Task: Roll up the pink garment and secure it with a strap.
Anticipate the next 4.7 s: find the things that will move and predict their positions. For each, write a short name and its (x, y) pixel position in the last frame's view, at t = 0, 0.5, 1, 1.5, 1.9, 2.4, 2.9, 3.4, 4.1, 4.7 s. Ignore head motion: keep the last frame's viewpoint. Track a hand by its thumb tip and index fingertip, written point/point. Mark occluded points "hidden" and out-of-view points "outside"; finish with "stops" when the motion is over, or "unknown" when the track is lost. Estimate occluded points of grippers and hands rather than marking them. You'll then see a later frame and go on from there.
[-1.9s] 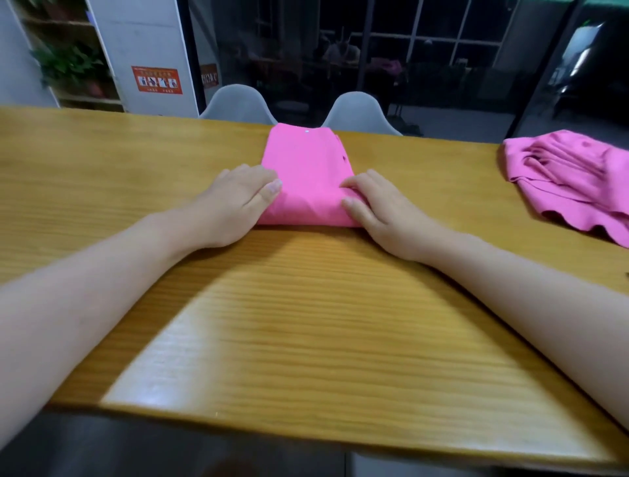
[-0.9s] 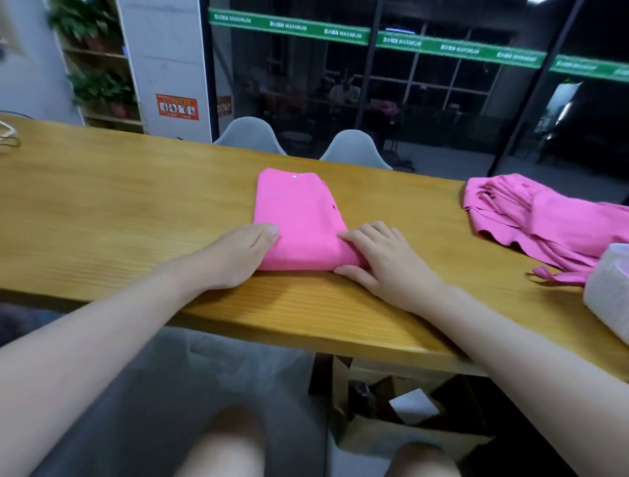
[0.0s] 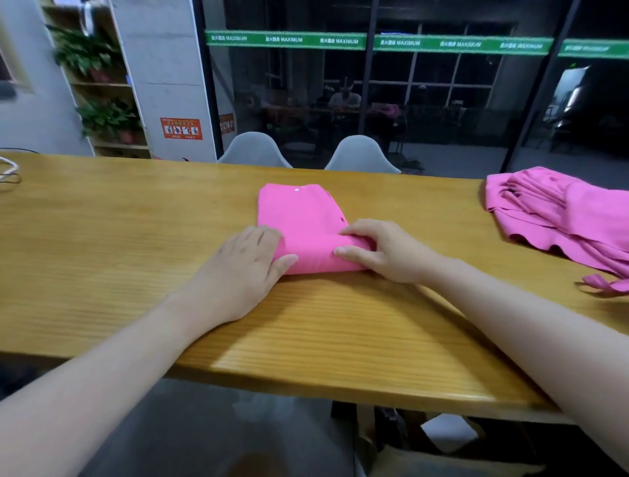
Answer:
pink garment: (307, 234) (301, 229) (319, 276) (319, 262) (319, 254) (313, 246) (313, 236) (316, 230) (325, 257) (334, 305)
left hand: (294, 258)/(277, 248) (274, 228)/(276, 224) (272, 293)/(274, 283) (286, 251)/(279, 274) (290, 232)/(282, 265) (287, 239)/(275, 260) (295, 233)/(285, 240) (302, 230)/(293, 224) (324, 273)/(300, 254) (324, 362)/(303, 313)
right hand: (335, 247)/(338, 239) (337, 252)/(337, 230) (358, 310)/(366, 307) (345, 306)/(360, 276) (343, 300)/(364, 263) (340, 254)/(346, 244) (327, 251)/(345, 248) (330, 248)/(345, 235) (343, 284)/(363, 257) (349, 364)/(377, 292)

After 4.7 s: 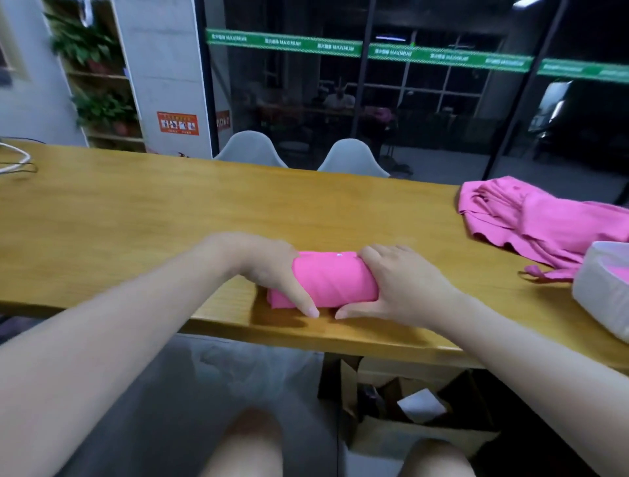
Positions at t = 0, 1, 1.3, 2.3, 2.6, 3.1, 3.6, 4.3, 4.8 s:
pink garment: (327, 279) (337, 260) (343, 255) (346, 257) (352, 228) (354, 227) (355, 221) (369, 225) (370, 221)
left hand: (319, 319)/(302, 287) (329, 284)/(310, 251) (332, 278)/(317, 244) (344, 276)/(332, 255) (356, 247)/(349, 219) (346, 245)/(358, 208) (349, 242)/(354, 205) (366, 222)/(368, 192) (366, 216)/(355, 217)
right hand: (338, 321)/(361, 271) (339, 288)/(364, 256) (340, 275)/(366, 258) (344, 285)/(347, 251) (350, 249)/(355, 226) (357, 247)/(359, 220) (353, 244)/(366, 214) (357, 245)/(373, 223) (356, 237)/(375, 220)

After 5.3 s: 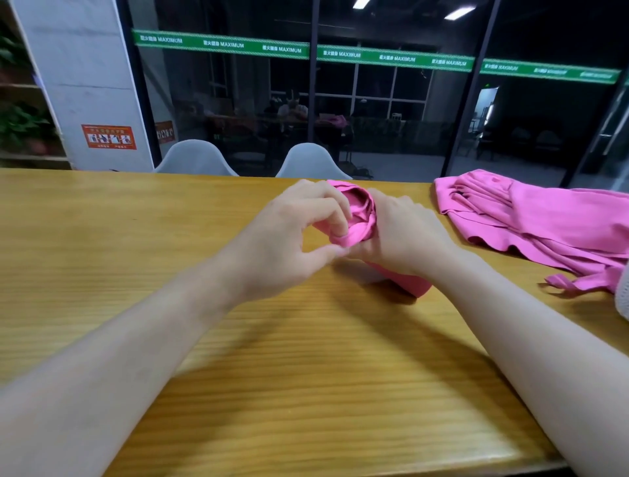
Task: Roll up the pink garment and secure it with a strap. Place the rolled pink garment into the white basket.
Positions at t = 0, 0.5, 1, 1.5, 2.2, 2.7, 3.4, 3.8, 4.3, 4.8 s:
pink garment: (358, 224) (347, 223) (320, 234) (307, 226) (347, 230) (340, 225) (318, 258) (321, 260) (415, 254) outside
left hand: (343, 253)/(338, 242) (333, 212)/(326, 213) (299, 191)/(302, 205) (271, 178)/(271, 196) (307, 205)/(303, 216) (319, 188)/(327, 210) (319, 265)/(320, 210) (331, 276)/(335, 217) (492, 284)/(476, 199) outside
right hand: (328, 244)/(357, 209) (332, 248)/(340, 200) (318, 255)/(309, 192) (307, 248)/(303, 180) (323, 202)/(337, 179) (336, 188)/(328, 194) (330, 249)/(333, 215) (344, 274)/(346, 235) (510, 284)/(483, 212) outside

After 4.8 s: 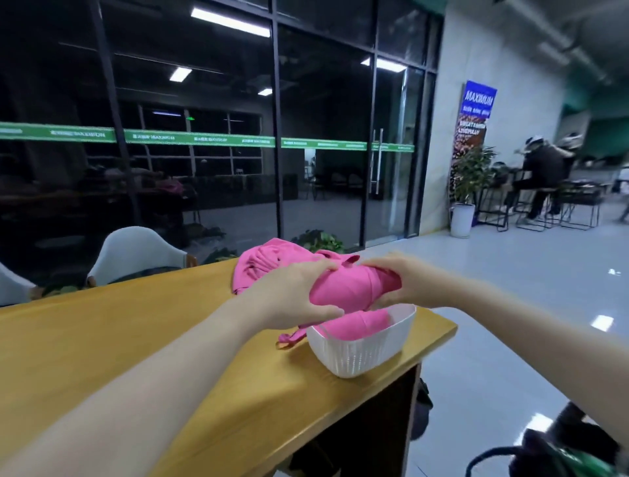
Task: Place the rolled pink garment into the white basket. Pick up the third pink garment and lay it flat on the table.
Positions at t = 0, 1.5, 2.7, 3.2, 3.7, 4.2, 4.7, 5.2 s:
pink garment: (349, 288) (375, 314) (348, 329) stops
pink garment: (285, 256) (285, 256) (285, 256) (285, 256) (310, 287) (288, 262) (158, 288) (50, 397)
left hand: (345, 307)/(339, 260) (364, 331)/(366, 310) (317, 277)/(317, 273) (298, 267)/(297, 250) (308, 268)/(304, 264) (278, 221)/(272, 229) (124, 235)/(108, 248) outside
right hand: (369, 309)/(356, 265) (394, 314)/(377, 305) (351, 276)/(350, 271) (309, 269)/(315, 249) (314, 264)/(319, 265) (294, 224)/(296, 232) (154, 243)/(155, 250) outside/(11, 470)

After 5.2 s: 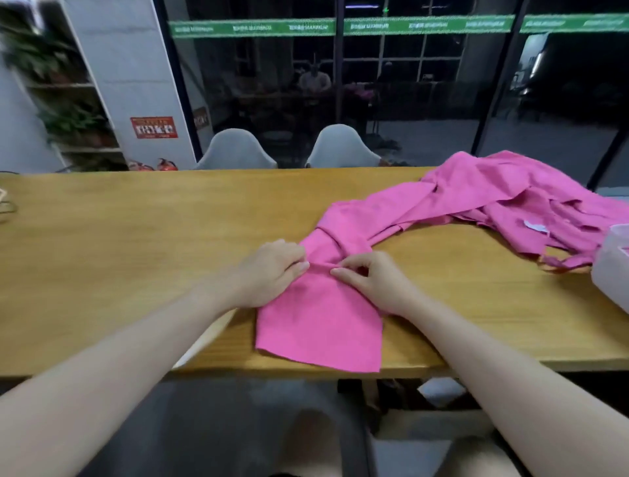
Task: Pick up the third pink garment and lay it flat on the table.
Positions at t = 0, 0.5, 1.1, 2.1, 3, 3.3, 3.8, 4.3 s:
pink garment: (349, 236) (350, 250) (350, 253) (370, 279) (411, 300) (436, 315) (382, 330) (358, 331)
left hand: (308, 264)/(295, 274) (368, 229)/(369, 213) (356, 251)/(350, 226) (382, 249)/(370, 230) (447, 238)/(425, 225) (442, 244)/(433, 256) (356, 245)/(353, 268) (324, 264)/(313, 239)
right hand: (330, 269)/(332, 274) (331, 284)/(340, 283) (381, 228)/(391, 217) (371, 288)/(367, 289) (441, 284)/(443, 262) (473, 299)/(469, 275) (409, 261)/(429, 260) (391, 266)/(402, 236)

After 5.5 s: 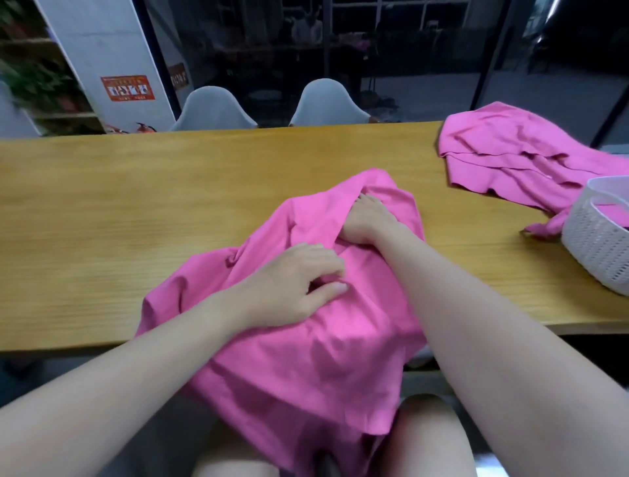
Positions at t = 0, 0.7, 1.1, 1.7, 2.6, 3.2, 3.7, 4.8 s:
pink garment: (314, 320) (291, 292) (304, 287) (293, 281) (296, 292) (268, 310) (277, 295) (284, 317)
left hand: (347, 282)/(332, 284) (264, 240)/(233, 246) (299, 229)/(314, 214) (306, 218)/(286, 190) (314, 270)/(327, 242) (276, 242)/(251, 260) (296, 254)/(269, 212) (252, 282)/(238, 229)
right hand: (327, 221)/(335, 213) (330, 228)/(346, 225) (331, 251)/(349, 214) (333, 257)/(347, 227) (353, 230)/(381, 204) (345, 226)/(349, 234) (349, 185)/(367, 188) (396, 175)/(418, 188)

